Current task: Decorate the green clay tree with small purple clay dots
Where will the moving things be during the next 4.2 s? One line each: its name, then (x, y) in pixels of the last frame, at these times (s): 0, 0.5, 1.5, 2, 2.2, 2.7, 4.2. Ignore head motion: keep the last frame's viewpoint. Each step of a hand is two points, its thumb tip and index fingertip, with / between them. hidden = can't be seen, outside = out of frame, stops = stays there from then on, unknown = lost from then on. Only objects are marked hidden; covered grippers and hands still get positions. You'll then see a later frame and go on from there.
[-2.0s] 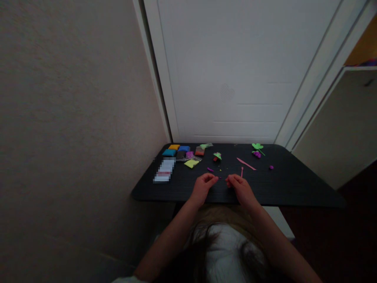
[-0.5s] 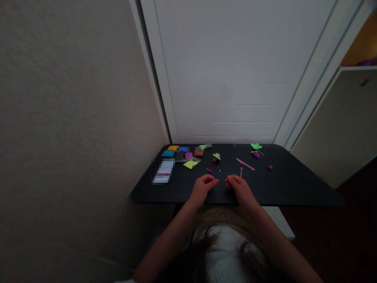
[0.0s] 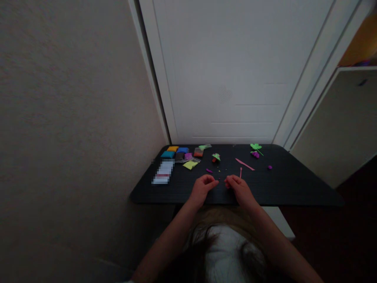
left hand: (218, 182)/(215, 183) (219, 183)/(216, 182) (215, 179)/(214, 182) (217, 181)/(215, 182) (217, 181)/(215, 183) (213, 178)/(214, 183) (212, 177)/(212, 183)

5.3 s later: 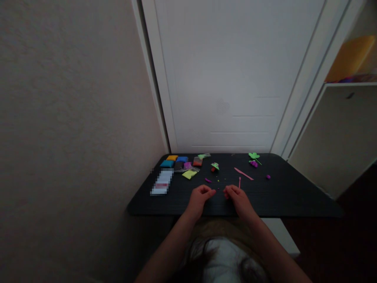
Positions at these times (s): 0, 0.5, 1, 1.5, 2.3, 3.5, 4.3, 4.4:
tiny purple clay piece: (214, 191) (206, 183) (208, 185) (204, 183) (217, 191) stops
left hand: (214, 191)/(211, 193) (205, 183)/(209, 189) (206, 185)/(207, 188) (204, 183)/(207, 189) (216, 190)/(217, 198) (219, 194)/(220, 193) stops
right hand: (228, 186)/(224, 193) (228, 187)/(224, 193) (228, 187)/(225, 193) (228, 187)/(224, 189) (221, 196)/(219, 193) stops

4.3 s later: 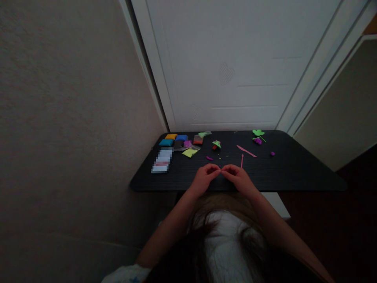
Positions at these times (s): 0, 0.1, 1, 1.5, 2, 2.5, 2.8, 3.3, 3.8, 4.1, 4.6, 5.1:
right hand: (223, 173)/(222, 171) (223, 173)/(222, 172) (222, 174)/(219, 172) (223, 172)/(220, 171) (224, 172)/(221, 172) (222, 173)/(220, 172) (222, 173)/(219, 172) (228, 166)/(222, 172) stops

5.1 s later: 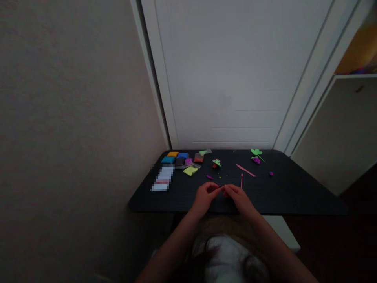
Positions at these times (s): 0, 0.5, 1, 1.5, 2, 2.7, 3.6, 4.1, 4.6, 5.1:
left hand: (221, 190)/(220, 189) (221, 190)/(219, 190) (222, 190)/(220, 190) (222, 190)/(220, 190) (221, 191)/(220, 190) (221, 191)/(220, 190) (222, 190)/(220, 191) (221, 189)/(221, 190) (220, 189)/(221, 189) (215, 183)/(218, 183)
right hand: (225, 187)/(221, 192) (224, 187)/(223, 196) (224, 187)/(223, 196) (225, 186)/(223, 194) (226, 187)/(223, 192) (222, 192)/(221, 192) (222, 193)/(219, 195) (225, 191)/(221, 191) (225, 192)/(220, 188) (226, 189)/(222, 181)

